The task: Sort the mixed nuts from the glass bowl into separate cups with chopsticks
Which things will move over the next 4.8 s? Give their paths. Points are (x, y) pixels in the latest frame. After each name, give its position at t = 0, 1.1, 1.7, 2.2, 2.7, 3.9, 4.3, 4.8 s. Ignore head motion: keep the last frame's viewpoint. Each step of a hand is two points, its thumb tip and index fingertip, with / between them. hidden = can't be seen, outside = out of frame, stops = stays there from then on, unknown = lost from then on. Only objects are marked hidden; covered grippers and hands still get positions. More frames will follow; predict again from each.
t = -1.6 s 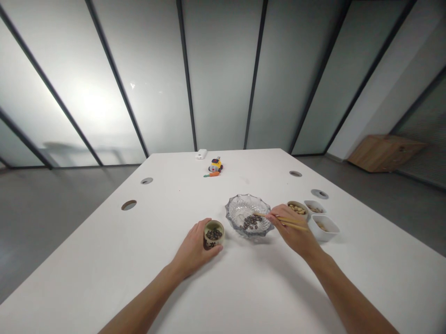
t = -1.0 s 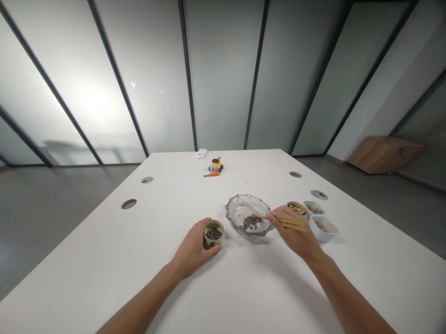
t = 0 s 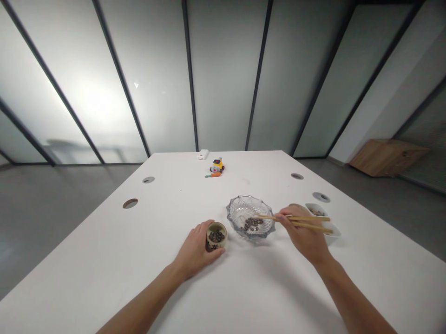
pair of wooden chopsticks: (291, 221) (281, 226) (280, 225) (274, 224) (273, 224) (278, 223) (278, 223) (276, 239)
right hand: (276, 213)/(276, 220) (264, 220)/(264, 227) (264, 220)/(264, 225) (262, 221)/(261, 225) (260, 222)/(258, 226) (264, 217)/(263, 224) (264, 217)/(263, 223) (264, 231)/(261, 237)

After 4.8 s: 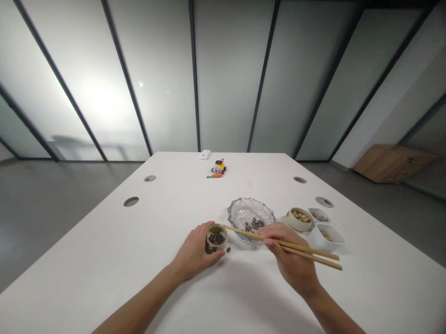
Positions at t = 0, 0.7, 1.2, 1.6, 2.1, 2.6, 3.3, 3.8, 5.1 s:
pair of wooden chopsticks: (280, 244) (242, 302) (247, 302) (247, 301) (265, 295) (272, 293) (276, 289) (279, 292) (274, 286)
right hand: (267, 235)/(264, 241) (245, 307)/(236, 309) (249, 315)/(241, 315) (244, 308)/(241, 317) (249, 293)/(249, 296) (255, 285)/(254, 288) (258, 275)/(256, 280) stops

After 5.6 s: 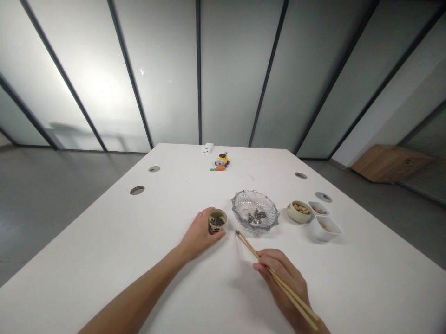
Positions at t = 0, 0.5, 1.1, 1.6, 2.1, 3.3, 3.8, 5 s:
pair of wooden chopsticks: (273, 274) (274, 274) (267, 256) (292, 230) (287, 234) (293, 231) (286, 233) (285, 234)
small dark seed: (238, 233) (238, 231) (221, 219) hidden hidden hidden hidden hidden
right hand: (258, 263)/(257, 267) (260, 262)/(257, 266) (256, 245)/(253, 249) (277, 225)/(277, 226) (274, 229)/(272, 229) (278, 223)/(277, 226) (272, 227)/(271, 229) (272, 228)/(271, 230)

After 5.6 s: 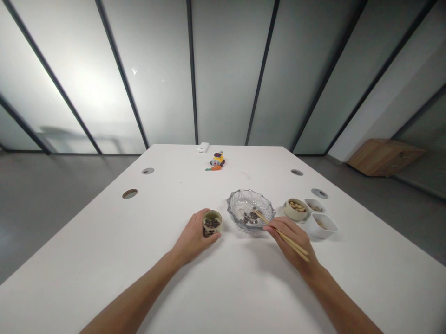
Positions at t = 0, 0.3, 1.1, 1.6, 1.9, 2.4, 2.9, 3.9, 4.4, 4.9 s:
pair of wooden chopsticks: (281, 234) (282, 232) (282, 230) (288, 228) (285, 229) (281, 232) (281, 234) (302, 215) (277, 247) (278, 240)
right hand: (268, 228)/(267, 229) (267, 226)/(266, 225) (268, 223)/(267, 225) (273, 221)/(272, 223) (270, 223)/(270, 227) (268, 227)/(268, 229) (267, 227)/(268, 230) (283, 208)/(281, 213) (265, 240)/(261, 240) (263, 233)/(261, 233)

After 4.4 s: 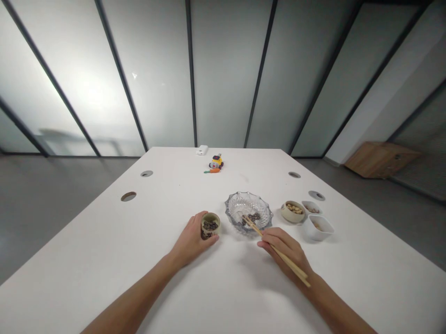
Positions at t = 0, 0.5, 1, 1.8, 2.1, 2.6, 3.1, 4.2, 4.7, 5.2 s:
pair of wooden chopsticks: (274, 249) (275, 241) (277, 235) (275, 230) (276, 229) (277, 228) (277, 229) (282, 222) (289, 214) (282, 226)
right hand: (262, 242)/(259, 242) (261, 235)/(258, 235) (265, 227)/(265, 232) (262, 224)/(262, 229) (263, 223)/(263, 227) (263, 222)/(264, 227) (264, 222)/(263, 228) (266, 214)/(262, 220) (276, 205)/(274, 214) (266, 219)/(267, 227)

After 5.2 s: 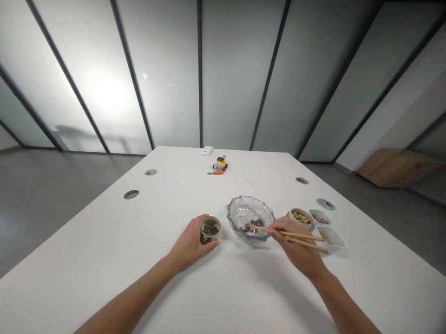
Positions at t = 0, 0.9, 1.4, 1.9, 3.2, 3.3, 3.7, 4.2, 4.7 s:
pair of wooden chopsticks: (287, 236) (293, 240) (289, 240) (291, 240) (284, 238) (282, 238) (278, 240) (284, 243) (283, 253)
right hand: (269, 227)/(270, 235) (272, 231)/(274, 239) (270, 233)/(270, 240) (272, 231)/(272, 240) (267, 230)/(266, 234) (265, 230)/(262, 234) (262, 234)/(262, 238) (266, 232)/(265, 237) (265, 240)/(262, 243)

